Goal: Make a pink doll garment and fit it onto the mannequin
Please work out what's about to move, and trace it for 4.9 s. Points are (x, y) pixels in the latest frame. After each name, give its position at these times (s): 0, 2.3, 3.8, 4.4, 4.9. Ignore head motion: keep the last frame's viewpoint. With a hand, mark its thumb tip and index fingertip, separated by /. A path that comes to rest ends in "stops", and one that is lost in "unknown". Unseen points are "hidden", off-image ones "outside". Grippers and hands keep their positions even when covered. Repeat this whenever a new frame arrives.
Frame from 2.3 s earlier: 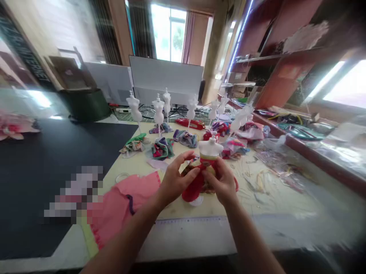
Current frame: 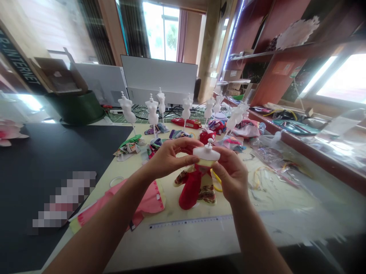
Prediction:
small mannequin in red and yellow dress: (201, 175) (198, 178) (195, 177) (191, 136) (199, 129)
left hand: (201, 160)/(204, 147) (99, 211)/(104, 211) (115, 228)/(119, 222) (115, 230)/(119, 223) (173, 180)/(177, 179)
right hand: (213, 163)/(213, 148) (212, 224)/(207, 218) (205, 154)/(207, 148) (202, 115)/(204, 115) (207, 109)/(208, 109)

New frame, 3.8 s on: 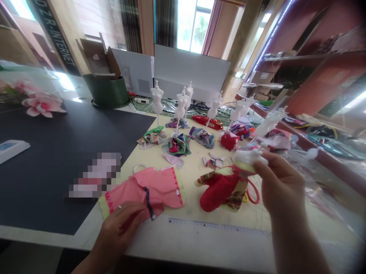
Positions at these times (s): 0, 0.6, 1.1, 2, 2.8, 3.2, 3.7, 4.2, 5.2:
small mannequin in red and yellow dress: (233, 183) (227, 137) (231, 130) (227, 131) (219, 134) (221, 134) (220, 138) stops
small bunch of patterned and white fabric scraps: (213, 162) (213, 162) (213, 162) (218, 177) (215, 175) stops
left hand: (141, 214)/(145, 209) (141, 215)/(145, 209) (199, 179)/(202, 178) (211, 181)/(214, 177) (196, 184)/(204, 175) (207, 151)/(209, 146) (195, 159)/(197, 155) (141, 194)/(145, 186) (142, 223)/(140, 209)
right hand: (253, 161)/(254, 154) (249, 117)/(249, 117) (247, 111)/(247, 111) (239, 110)/(239, 110) (230, 111)/(228, 112) (237, 113)/(231, 114) (236, 134)/(237, 129) (207, 196)/(201, 187) (186, 201)/(181, 197)

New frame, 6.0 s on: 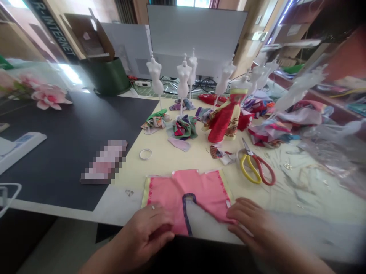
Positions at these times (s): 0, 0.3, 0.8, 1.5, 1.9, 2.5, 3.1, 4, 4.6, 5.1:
pink doll garment with navy trim: (186, 199) (191, 200) (187, 201) (183, 199) (184, 198) (186, 199) (183, 202) (196, 209) (187, 200) (189, 189)
left hand: (168, 229)/(173, 227) (178, 194)/(181, 192) (206, 174)/(204, 171) (221, 230)/(227, 218) (221, 230)/(226, 218) (220, 228)/(226, 220) (221, 229)/(226, 220) (207, 197)/(212, 195) (205, 175)/(207, 178) (203, 163)/(203, 164)
right hand: (232, 221)/(226, 218) (236, 202)/(233, 201) (240, 204)/(237, 204) (236, 204)/(235, 210) (319, 271)/outside outside/(314, 271) (262, 264)/(254, 262) (264, 244)/(257, 241) (222, 167)/(217, 167) (214, 163)/(217, 169)

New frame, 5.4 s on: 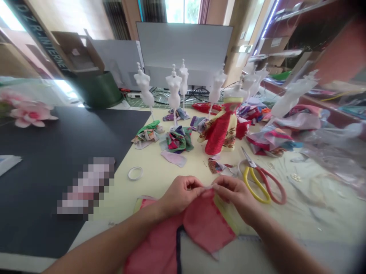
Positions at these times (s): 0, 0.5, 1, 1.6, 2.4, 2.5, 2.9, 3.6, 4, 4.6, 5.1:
left hand: (206, 188)/(205, 193) (207, 191)/(205, 192) (208, 193)/(203, 194) (207, 187)/(203, 189) (207, 190)/(203, 194) (201, 183)/(203, 179) (196, 181)/(194, 161) (197, 180)/(194, 159) (197, 182)/(200, 166) (201, 190)/(200, 193) (203, 189)/(201, 191)
right hand: (212, 186)/(214, 190) (209, 190)/(216, 193) (210, 191)/(218, 190) (215, 182)/(215, 187) (210, 186)/(212, 191) (211, 183)/(213, 190) (210, 185)/(213, 191) (210, 185)/(213, 191) (211, 184)/(214, 190) (213, 181)/(214, 185) (211, 192)/(206, 190)

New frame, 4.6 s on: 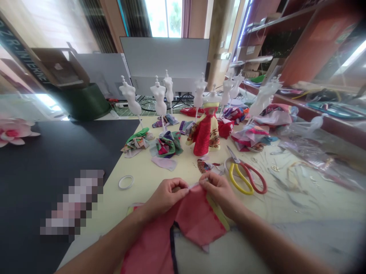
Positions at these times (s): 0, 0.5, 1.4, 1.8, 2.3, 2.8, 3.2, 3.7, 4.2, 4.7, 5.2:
pink doll garment with navy trim: (174, 223) (170, 229) (170, 232) (170, 233) (171, 232) stops
left hand: (190, 189)/(190, 193) (191, 188)/(190, 191) (193, 192)/(193, 193) (190, 194)/(191, 196) (190, 193)/(193, 193) (190, 191)/(191, 192) (192, 191)/(193, 195) (193, 192)/(195, 197) stops
right hand: (200, 180)/(202, 184) (198, 190)/(193, 189) (196, 190)/(194, 192) (194, 191)/(196, 197) (195, 191)/(199, 196) (198, 190)/(195, 191) (196, 192)/(193, 193) (198, 192)/(195, 196) stops

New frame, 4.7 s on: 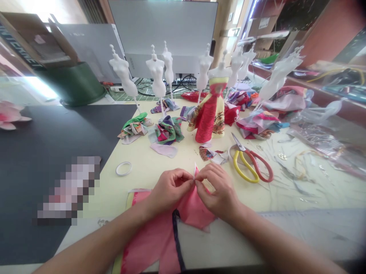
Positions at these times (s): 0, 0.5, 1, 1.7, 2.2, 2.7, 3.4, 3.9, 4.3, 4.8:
left hand: (195, 180)/(196, 185) (195, 181)/(197, 185) (193, 181)/(193, 187) (192, 179)/(193, 184) (192, 183)/(192, 188) (195, 180)/(194, 185) (194, 180)/(192, 184) (194, 176)/(191, 180) (194, 174)/(193, 181) (192, 176)/(190, 179)
right hand: (200, 180)/(197, 184) (201, 181)/(199, 184) (199, 183)/(198, 186) (198, 182)/(197, 183) (201, 184)/(201, 188) (198, 182)/(200, 184) (198, 181)/(200, 184) (199, 177)/(203, 180) (197, 178)/(200, 182) (203, 174)/(199, 172)

